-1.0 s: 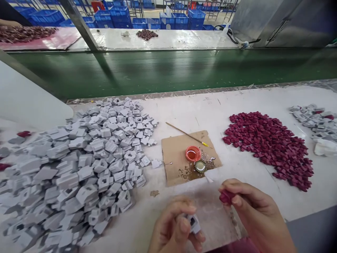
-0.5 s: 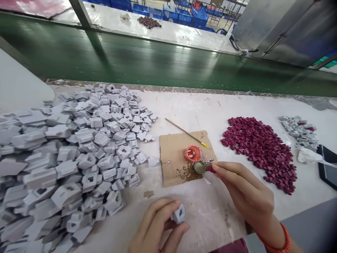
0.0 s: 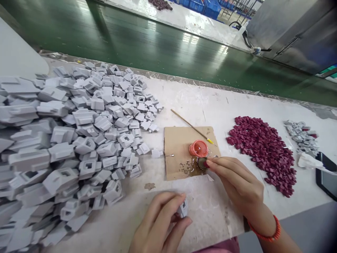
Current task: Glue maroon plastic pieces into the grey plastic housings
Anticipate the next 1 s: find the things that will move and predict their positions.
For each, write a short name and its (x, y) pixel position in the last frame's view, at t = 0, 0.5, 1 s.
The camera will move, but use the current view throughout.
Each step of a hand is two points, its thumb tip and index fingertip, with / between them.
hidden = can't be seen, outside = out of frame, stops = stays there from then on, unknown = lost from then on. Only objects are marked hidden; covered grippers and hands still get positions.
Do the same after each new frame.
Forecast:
maroon plastic piece: (207, 164) (206, 164) (191, 202)
left hand: (183, 217)/(186, 201) (179, 211)/(185, 202) (179, 208)/(183, 204)
right hand: (218, 170)/(208, 165) (219, 171)/(208, 165) (198, 207)/(195, 204)

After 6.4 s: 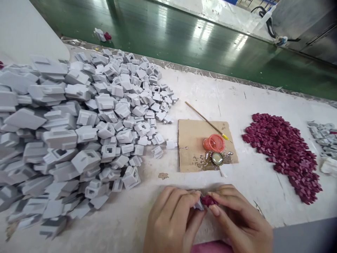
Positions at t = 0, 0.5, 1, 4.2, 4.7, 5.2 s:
grey plastic housing: (199, 204) (193, 204) hidden (158, 25) stops
maroon plastic piece: (207, 201) (202, 201) hidden (162, 31) stops
maroon plastic piece: hidden hidden (297, 172) (235, 166) (222, 160) (223, 183)
right hand: (213, 205)/(212, 200) (210, 213)/(208, 198) (288, 176)/(283, 167) (247, 173)/(243, 166) (231, 166)/(226, 159) (229, 188)/(230, 184)

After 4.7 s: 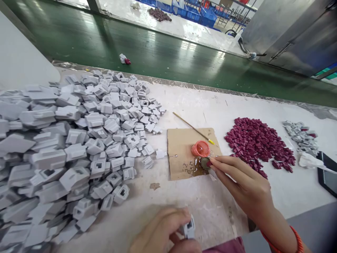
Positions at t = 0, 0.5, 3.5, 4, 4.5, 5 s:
maroon plastic piece: (210, 164) (209, 186) (174, 69) stops
maroon plastic piece: hidden hidden (224, 171) (209, 163) (211, 187) (188, 206)
right hand: (217, 169)/(211, 163) (216, 190)/(215, 186) (231, 178)/(229, 167) (217, 170)/(210, 163) (219, 193)/(214, 187) (198, 213)/(190, 209)

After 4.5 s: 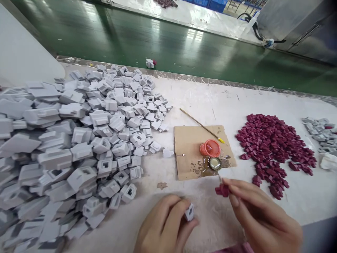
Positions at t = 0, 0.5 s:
maroon plastic piece: (223, 190) (197, 208)
right hand: (231, 197)/(227, 191) (207, 216)/(200, 213)

